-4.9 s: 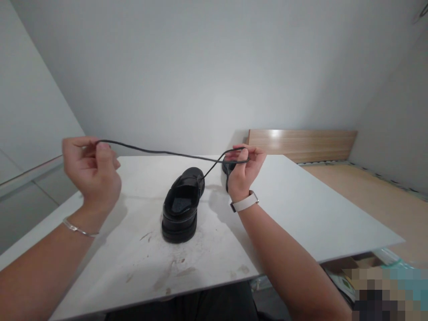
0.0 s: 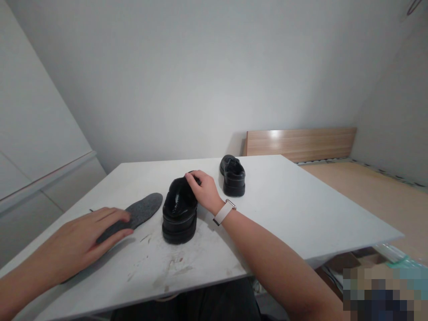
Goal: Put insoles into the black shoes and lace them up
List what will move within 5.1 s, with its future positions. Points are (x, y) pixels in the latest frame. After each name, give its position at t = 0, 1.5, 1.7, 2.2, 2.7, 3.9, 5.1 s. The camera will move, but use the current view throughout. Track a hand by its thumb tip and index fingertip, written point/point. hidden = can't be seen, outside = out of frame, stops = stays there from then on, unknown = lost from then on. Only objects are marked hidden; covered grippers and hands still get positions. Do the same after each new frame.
black leather shoe: (181, 208) (135, 175) stops
black leather shoe: (233, 176) (230, 172) (225, 174) (184, 197) (186, 202) (186, 204) (181, 212)
black shoelace: (233, 162) hidden hidden hidden (185, 185) (183, 186) (180, 187)
gray insole: (122, 226) (108, 223) stops
left hand: (131, 234)/(132, 224) (125, 177)/(121, 178) (124, 177)/(124, 167) (180, 182)/(187, 178) (177, 190)/(185, 180) (182, 189)/(185, 179) (182, 186)/(184, 186)
right hand: (186, 175)/(186, 181) (226, 174)/(228, 175) (218, 171)/(218, 173) (163, 202)/(169, 206) (194, 190)/(186, 177) (187, 188)/(189, 185) (181, 187)/(181, 183)

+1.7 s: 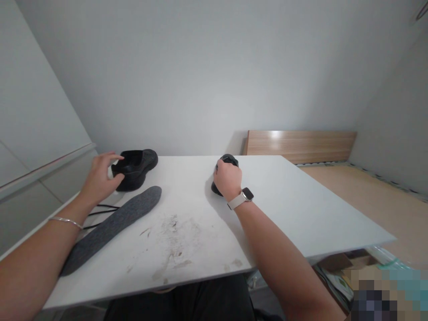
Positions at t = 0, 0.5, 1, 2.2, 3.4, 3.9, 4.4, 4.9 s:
black leather shoe: (225, 172) (185, 193) (187, 197) (186, 200) (181, 207) stops
left hand: (125, 170)/(125, 160) (181, 177)/(188, 174) (178, 186)/(186, 176) (183, 185)/(187, 175) (183, 182)/(185, 182) (183, 183)/(180, 175) (186, 187)/(187, 186) (186, 183)/(185, 185)
right hand: (219, 169)/(219, 170) (164, 197)/(170, 201) (194, 186)/(187, 173) (188, 184)/(189, 181) (182, 183)/(182, 179) (186, 184)/(183, 179) (183, 178)/(186, 175) (181, 179)/(184, 177)

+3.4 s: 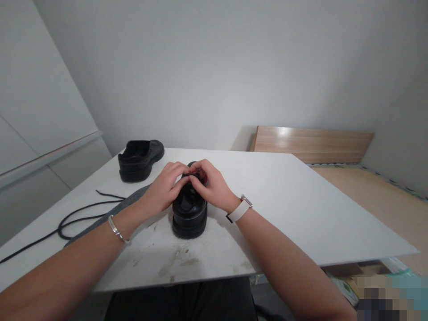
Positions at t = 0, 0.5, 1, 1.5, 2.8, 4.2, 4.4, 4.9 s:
left hand: (192, 177)/(194, 177) (191, 178)/(189, 170) (194, 183)/(195, 181) (195, 179)/(193, 180) (195, 180)/(190, 168) (189, 176)/(183, 178) (189, 175)/(183, 178) (186, 172)/(183, 174)
right hand: (191, 178)/(191, 174) (195, 179)/(192, 173) (192, 173)/(195, 170) (190, 174)/(193, 172) (195, 177)/(190, 173) (214, 154)/(212, 165) (197, 177)/(201, 177) (198, 175)/(202, 174)

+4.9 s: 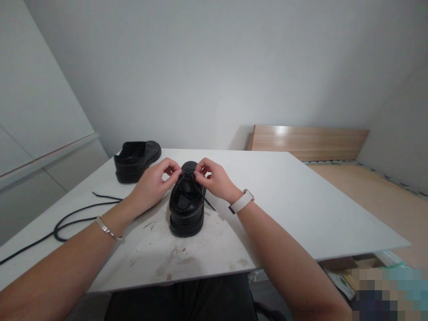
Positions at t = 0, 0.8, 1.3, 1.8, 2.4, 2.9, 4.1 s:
left hand: (182, 172)/(179, 174) (175, 165)/(174, 165) (179, 169)/(181, 179) (181, 173)/(181, 174) (181, 172)/(179, 173) (177, 171)/(175, 166) (180, 167)/(176, 181)
right hand: (194, 174)/(198, 174) (199, 161)/(202, 159) (196, 163)/(196, 169) (194, 173)/(194, 174) (194, 170)/(195, 171) (214, 165)/(212, 159) (199, 161)/(198, 169)

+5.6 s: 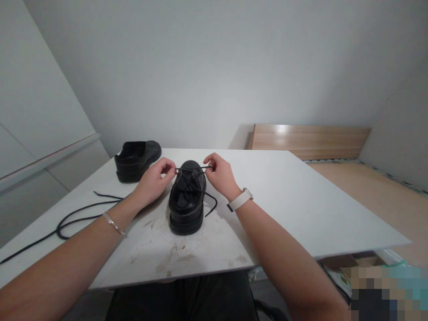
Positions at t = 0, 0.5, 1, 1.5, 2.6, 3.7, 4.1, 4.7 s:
black shoelace: (192, 174) (196, 169) (196, 165) (193, 166) (195, 192) (191, 185) (190, 171) (187, 170)
left hand: (177, 170)/(175, 170) (176, 168)/(176, 168) (178, 171)/(174, 172) (165, 155)/(161, 162) (182, 168)/(182, 168) (181, 170)/(180, 170) (174, 159)/(176, 160) (168, 170)/(169, 173)
right hand: (210, 170)/(204, 164) (219, 147)/(211, 156) (226, 148)/(223, 147) (227, 149)/(219, 151) (197, 181)/(180, 175) (199, 170)/(196, 170) (200, 161)/(197, 163) (207, 170)/(206, 171)

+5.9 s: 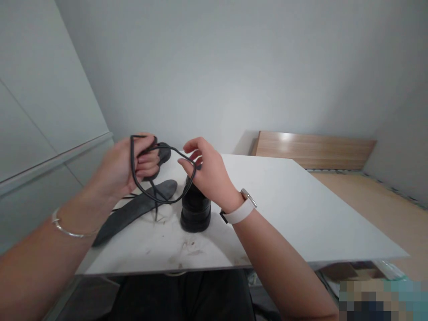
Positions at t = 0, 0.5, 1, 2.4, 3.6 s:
black leather shoe: (196, 205) (196, 205) (196, 205) (196, 195) (182, 166)
black shoelace: (163, 174) (149, 190) (127, 199) stops
gray insole: hidden hidden hidden (134, 179) (143, 192)
left hand: (162, 137)/(144, 149) (153, 179)/(150, 182) (183, 202)/(183, 195) (124, 189)/(127, 175) (136, 209)/(137, 198)

